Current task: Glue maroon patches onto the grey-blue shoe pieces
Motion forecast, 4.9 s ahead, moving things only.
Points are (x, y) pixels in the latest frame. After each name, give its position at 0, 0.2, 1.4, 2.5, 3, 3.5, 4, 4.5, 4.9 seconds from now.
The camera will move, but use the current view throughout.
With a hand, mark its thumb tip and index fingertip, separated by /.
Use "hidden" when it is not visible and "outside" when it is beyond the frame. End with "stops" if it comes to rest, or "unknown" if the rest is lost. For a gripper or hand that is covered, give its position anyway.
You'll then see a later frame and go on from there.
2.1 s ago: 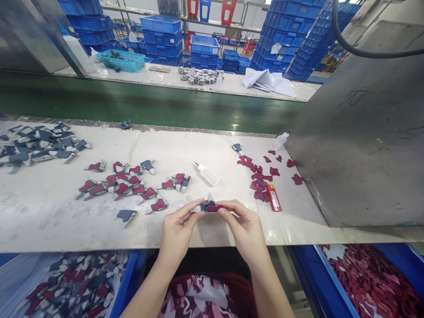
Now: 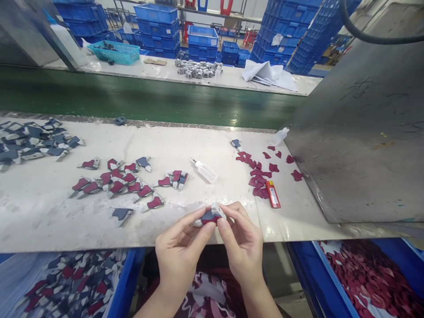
grey-blue shoe piece with maroon patch: (209, 216) (211, 219) (208, 210) (212, 230) (196, 215) (188, 202) stops
grey-blue shoe piece with maroon patch: (182, 179) (182, 179) (182, 179) (182, 179) (182, 179) (181, 177) (202, 200) (207, 221) (210, 223)
left hand: (212, 222)/(206, 209) (214, 227)/(208, 214) (205, 212)/(199, 202) (213, 233)/(207, 224) (186, 217)/(187, 211) (186, 177)/(186, 173) (203, 208)/(200, 180) (209, 230)/(215, 214) (210, 235)/(218, 219)
right hand: (220, 219)/(215, 205) (222, 223)/(216, 210) (233, 207)/(212, 206) (221, 237)/(220, 219) (201, 221)/(198, 208) (201, 201)/(202, 187) (211, 204)/(207, 187) (217, 221)/(218, 204) (218, 223)/(220, 208)

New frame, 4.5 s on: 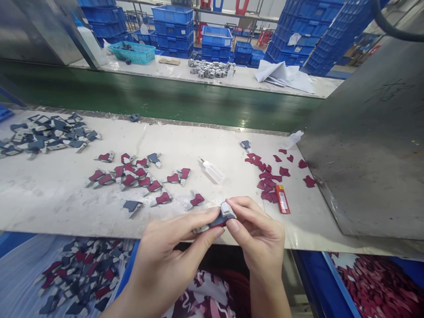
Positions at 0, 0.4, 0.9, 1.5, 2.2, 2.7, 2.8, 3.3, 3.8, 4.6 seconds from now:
grey-blue shoe piece with maroon patch: (217, 219) (221, 221) (219, 221) (207, 209) (186, 196) (173, 188) (173, 188) (173, 188) (173, 188) hidden
grey-blue shoe piece with maroon patch: (185, 174) (185, 174) (185, 174) (185, 174) (183, 171) (209, 184) (213, 189) (220, 204) (206, 202) (167, 174)
left hand: (217, 229)/(225, 213) (219, 233)/(228, 218) (213, 232)/(218, 218) (204, 220)/(206, 211) (185, 175)/(178, 168) (205, 188)/(203, 167) (206, 196)/(208, 176) (211, 209)/(215, 197) (202, 203)/(207, 189) (169, 181)/(178, 174)
right hand: (226, 220)/(228, 204) (227, 222)/(230, 207) (225, 225)/(224, 207) (214, 211)/(209, 204) (230, 206)/(229, 200) (218, 198)/(224, 178) (217, 200)/(221, 180) (220, 212)/(224, 196) (218, 202)/(216, 197) (209, 179)/(214, 165)

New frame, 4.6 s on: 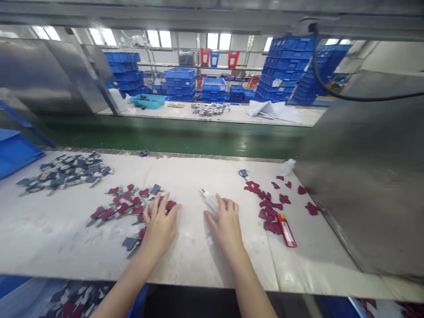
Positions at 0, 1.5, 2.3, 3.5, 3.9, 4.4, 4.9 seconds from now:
grey-blue shoe piece: (243, 173) (210, 237) (205, 237) (209, 234) stops
clear plastic glue bottle: (212, 201) (251, 245) (258, 245) (240, 241) (242, 241) stops
left hand: (173, 213)/(181, 205) (207, 241)/(209, 236) (196, 237)/(202, 234) (203, 237)/(207, 235) stops
right hand: (210, 209)/(215, 195) (244, 242)/(243, 237) (256, 241)/(254, 235) (233, 236)/(233, 235) (234, 238)/(234, 235) (237, 238)/(237, 236) (238, 238)/(238, 238)

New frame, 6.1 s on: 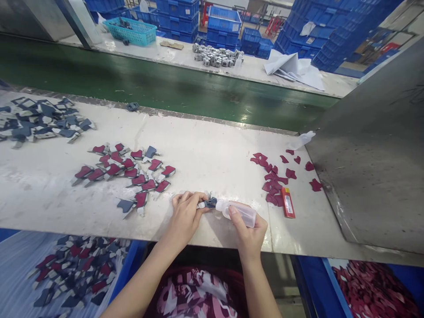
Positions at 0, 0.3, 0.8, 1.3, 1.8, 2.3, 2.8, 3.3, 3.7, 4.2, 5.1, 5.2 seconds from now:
grey-blue shoe piece: (210, 202) (211, 203) (210, 202) (210, 201) (209, 199) (210, 199) (210, 204) (215, 209) (218, 211) (222, 224) (217, 215) (215, 212)
clear plastic glue bottle: (238, 212) (240, 214) (247, 219) (265, 211) (230, 180) stops
maroon patch: hidden hidden hidden hidden hidden (271, 193) (228, 211) (212, 215) (215, 220) (225, 231) (217, 222) (219, 215)
left hand: (203, 205)/(207, 203) (203, 205)/(207, 203) (204, 205)/(207, 203) (204, 204)/(207, 202) (205, 204)/(205, 200) (204, 204)/(204, 200) (207, 211)/(201, 200) (209, 217)/(209, 205) (214, 221)/(212, 210) (223, 228)/(212, 201) (220, 222)/(214, 210) (219, 218)/(212, 207)
right hand: (230, 208)/(229, 206) (233, 210)/(230, 210) (238, 213)/(236, 213) (255, 205)/(254, 201) (227, 191)/(236, 173) (270, 194)/(266, 192) (231, 213)/(229, 210) (220, 215)/(223, 214) (221, 220)/(224, 220) (233, 229)/(230, 214) (226, 220)/(221, 209) (223, 215)/(216, 205)

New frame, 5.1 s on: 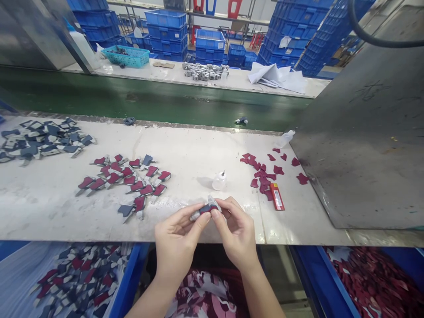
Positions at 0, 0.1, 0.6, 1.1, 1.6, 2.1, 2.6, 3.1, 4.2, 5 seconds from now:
grey-blue shoe piece: (207, 208) (206, 207) (204, 205) (203, 206) (199, 207) (189, 213) (193, 206) (185, 207) (164, 209) (157, 192)
maroon patch: (207, 215) (209, 210) (206, 204) (203, 206) (199, 212) (189, 217) (190, 211) (183, 211) (164, 209) (157, 192)
grey-blue shoe piece: (242, 121) (242, 121) (242, 121) (242, 121) (242, 121) (242, 121) (193, 112) (177, 143) (101, 208) (148, 232)
left hand: (209, 215)/(204, 205) (209, 211)/(204, 203) (203, 206)/(199, 199) (202, 212)/(198, 201) (197, 212)/(197, 205) (184, 138)/(184, 141) (197, 118)/(195, 114) (176, 151)/(188, 148) (128, 208)/(137, 214) (164, 195)/(163, 225)
right hand: (215, 213)/(210, 203) (212, 209)/(207, 201) (208, 208)/(203, 199) (207, 211)/(202, 202) (203, 206)/(201, 206) (193, 214)/(190, 208) (194, 209)/(191, 203) (192, 211)/(186, 205) (170, 213)/(163, 212) (168, 235)/(161, 224)

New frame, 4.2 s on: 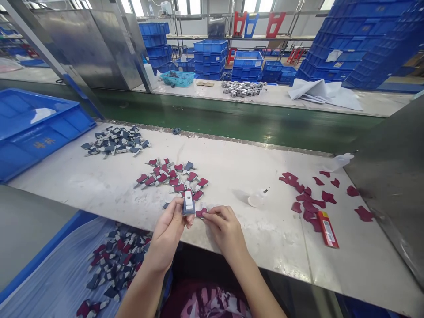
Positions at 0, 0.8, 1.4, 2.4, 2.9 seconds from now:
grey-blue shoe piece: (201, 213) (198, 195) stops
maroon patch: (201, 213) (198, 195) stops
grey-blue shoe piece: (189, 202) (215, 232) (229, 247) (268, 251) (272, 248)
left hand: (184, 205)/(188, 212) (216, 201)/(210, 228) (224, 208)/(216, 237) (251, 275)/(237, 233) (236, 232)/(242, 222)
right hand: (207, 218)/(202, 216) (220, 239)/(217, 226) (224, 258)/(224, 233) (243, 257)/(254, 221) (246, 255)/(263, 225)

